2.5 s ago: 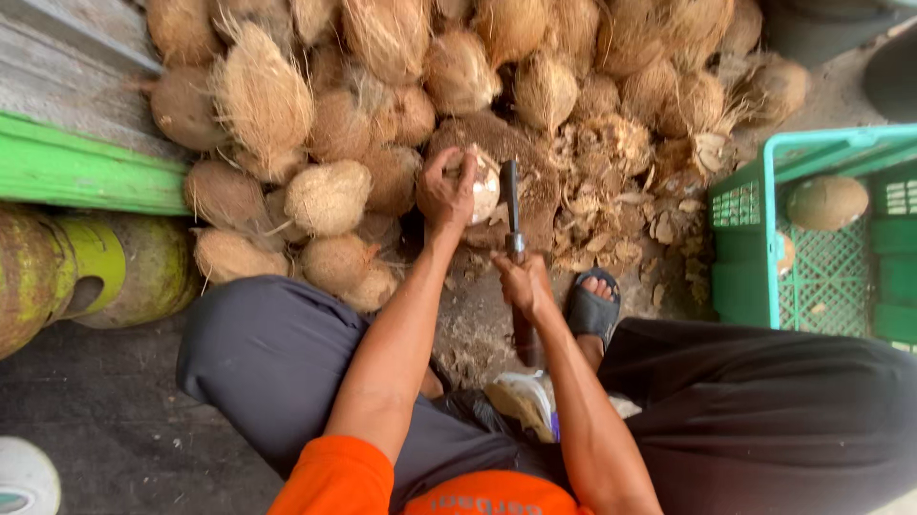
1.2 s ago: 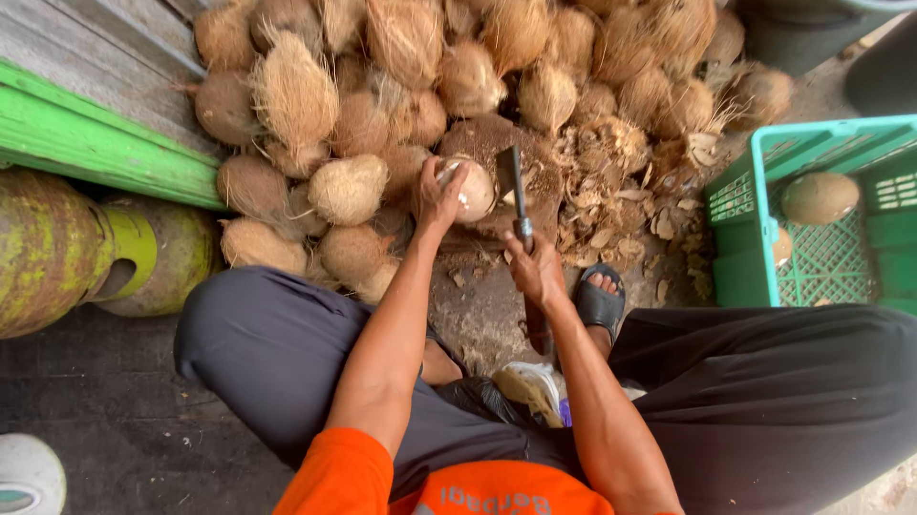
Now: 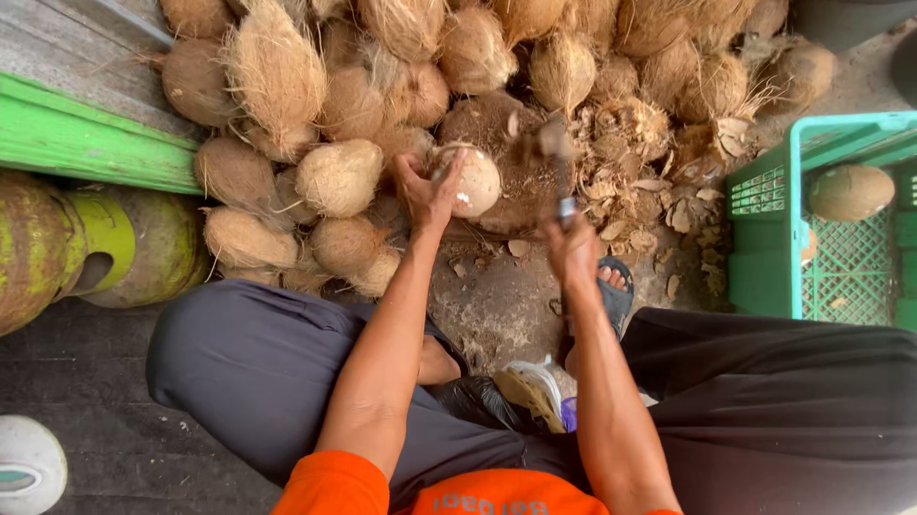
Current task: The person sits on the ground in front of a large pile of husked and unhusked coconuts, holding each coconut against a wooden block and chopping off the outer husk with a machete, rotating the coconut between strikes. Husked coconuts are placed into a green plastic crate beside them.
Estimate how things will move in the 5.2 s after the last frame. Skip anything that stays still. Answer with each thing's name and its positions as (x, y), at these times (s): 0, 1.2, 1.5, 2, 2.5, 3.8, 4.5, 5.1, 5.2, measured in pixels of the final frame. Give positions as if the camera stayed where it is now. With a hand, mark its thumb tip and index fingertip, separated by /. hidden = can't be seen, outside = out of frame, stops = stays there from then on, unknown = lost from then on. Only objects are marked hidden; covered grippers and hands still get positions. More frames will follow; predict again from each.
wooden-handled machete: (567, 209) (537, 219) (569, 200) (582, 198) (551, 222) (555, 206) (574, 194) (538, 205) (555, 201)
left hand: (458, 148)/(425, 153) (466, 145)/(440, 146) (471, 151)/(428, 152) (474, 164)/(437, 143) (480, 144)/(449, 139) (478, 145)/(468, 140) (474, 145)/(470, 150) (474, 143)/(467, 146) (479, 149)/(473, 155)
right hand: (551, 218)/(556, 228) (518, 226)/(531, 246) (544, 205)/(544, 223) (569, 206)/(573, 218) (533, 230)/(543, 233) (527, 208)/(533, 230) (548, 206)/(548, 225) (517, 213)/(526, 232) (526, 212)/(531, 228)

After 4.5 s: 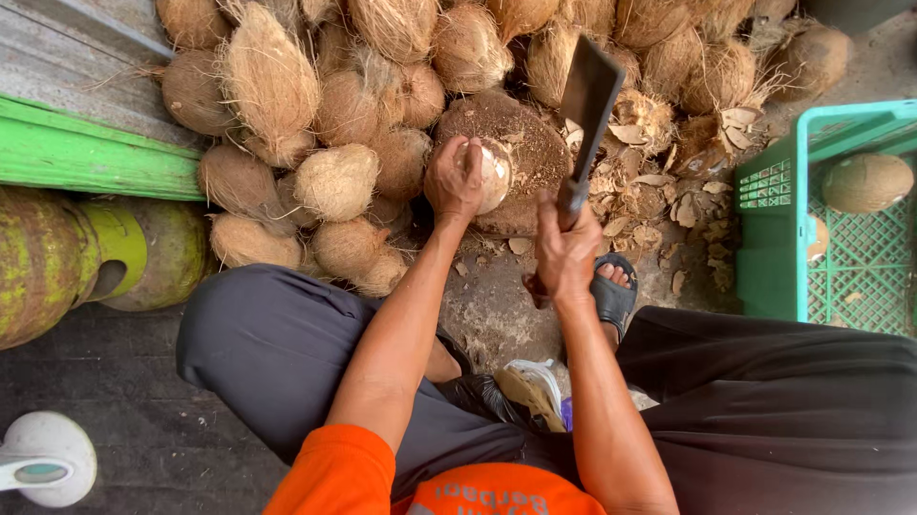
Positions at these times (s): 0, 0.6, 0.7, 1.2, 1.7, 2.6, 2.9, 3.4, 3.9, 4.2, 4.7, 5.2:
wooden-handled machete: (573, 193) (537, 205) (554, 200) (551, 205) (554, 200) (558, 198) (525, 219) (531, 216) (549, 205) (535, 205) (524, 212) (539, 209)
right hand: (546, 206)/(547, 225) (516, 213)/(526, 232) (524, 212)/(530, 228) (522, 222)/(528, 237) (532, 212)/(542, 235) (531, 212)/(538, 234) (508, 227)/(520, 248) (510, 228)/(523, 250) (517, 217)/(524, 229) (519, 218)/(525, 237) (505, 234)/(520, 254) (514, 227)/(523, 246)

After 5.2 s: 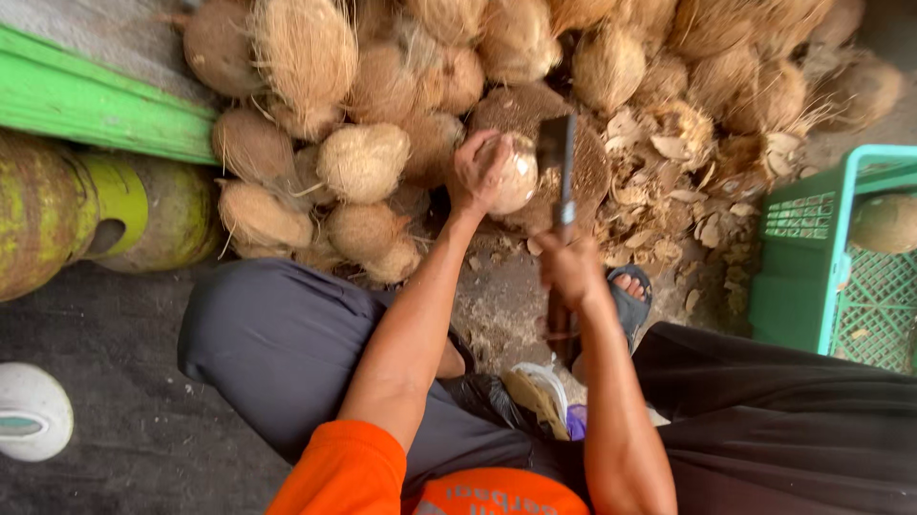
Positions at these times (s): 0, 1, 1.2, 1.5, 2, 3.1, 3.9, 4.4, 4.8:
left hand: (507, 139)/(500, 134) (507, 140)/(502, 135) (517, 138)/(494, 130) (537, 139)/(512, 131) (521, 132)/(499, 134) (513, 146)/(481, 122) (523, 140)/(489, 128) (531, 148)/(505, 126) (534, 174)/(499, 122)

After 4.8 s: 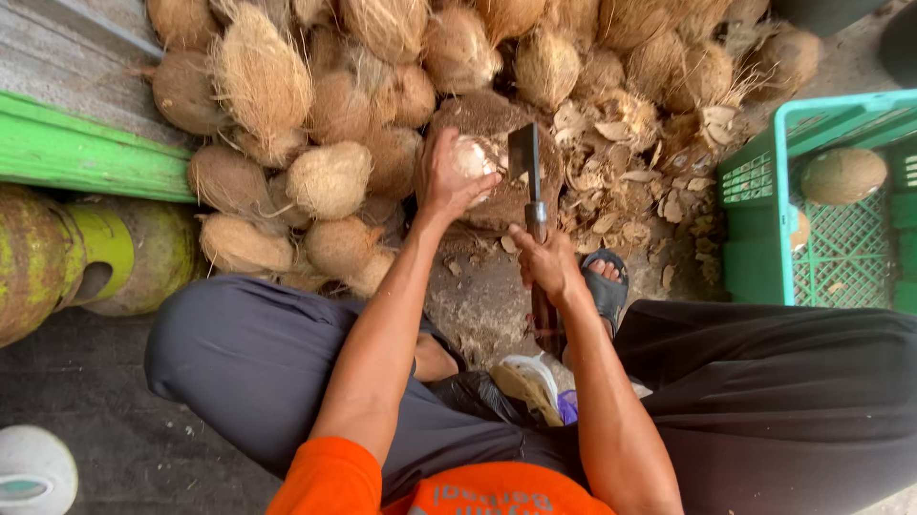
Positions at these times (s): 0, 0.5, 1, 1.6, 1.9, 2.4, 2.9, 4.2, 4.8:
partly shelled pale coconut: (467, 170) (446, 174) (470, 173) (474, 174) (472, 177) (471, 178) stops
left hand: (499, 174)/(460, 131) (464, 146)/(447, 136) (466, 137)/(462, 158) (477, 143)/(457, 142) (471, 148)/(455, 142) (473, 148)/(460, 144) (474, 137)/(456, 137) (471, 138)/(457, 141) (465, 136)/(458, 143)
right hand: (515, 229)/(522, 249) (514, 222)/(529, 243) (515, 219)/(527, 242) (508, 219)/(516, 242) (514, 217)/(529, 243) (512, 225)/(526, 246) (506, 227)/(523, 247) (522, 211)/(535, 240) (499, 221)/(510, 247)

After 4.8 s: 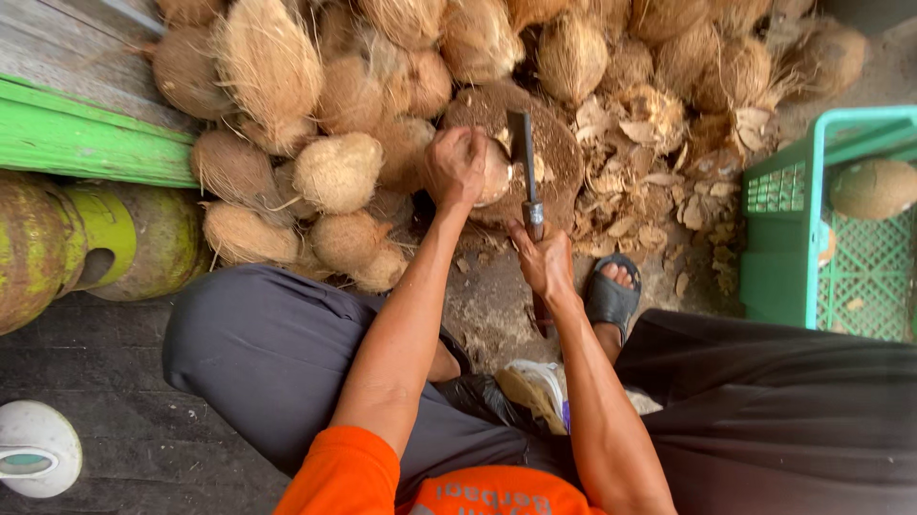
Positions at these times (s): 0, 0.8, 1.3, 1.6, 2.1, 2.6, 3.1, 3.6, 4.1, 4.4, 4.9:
wooden-handled machete: (533, 213) (551, 205) (522, 216) (539, 207) (529, 212) (536, 216) (537, 208) (542, 206) stops
right hand: (511, 221)/(521, 248) (523, 209)/(532, 235) (506, 218)/(516, 242) (519, 225)/(532, 248) stops

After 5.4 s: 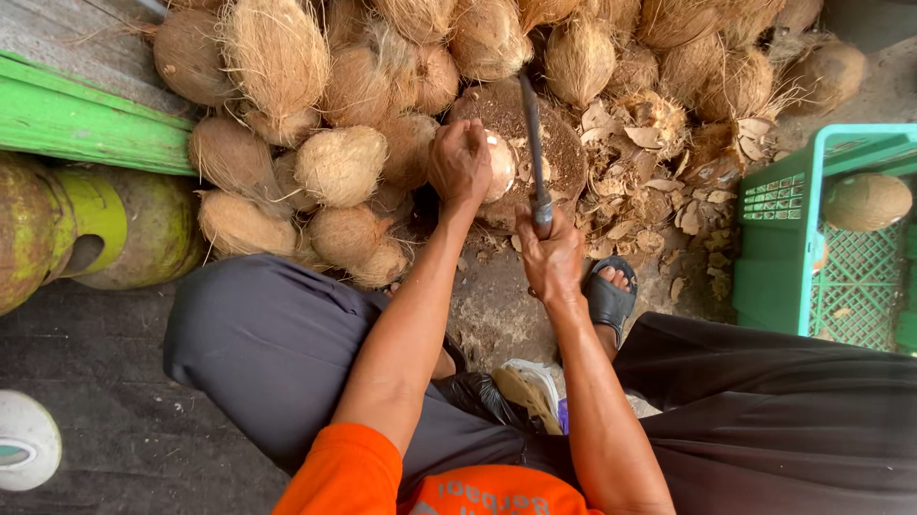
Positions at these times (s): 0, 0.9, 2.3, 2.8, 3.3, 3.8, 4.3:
left hand: (479, 125)/(477, 145) (476, 121)/(453, 128) (502, 135)/(491, 125) (477, 138)/(470, 127) (488, 140)/(478, 137) (487, 138)/(479, 141) (490, 138)/(484, 134)
right hand: (526, 216)/(528, 240) (513, 234)/(530, 250) (528, 216)/(538, 239) (516, 218)/(523, 240) (515, 218)/(530, 244) (530, 209)/(537, 232) (523, 222)/(528, 243)

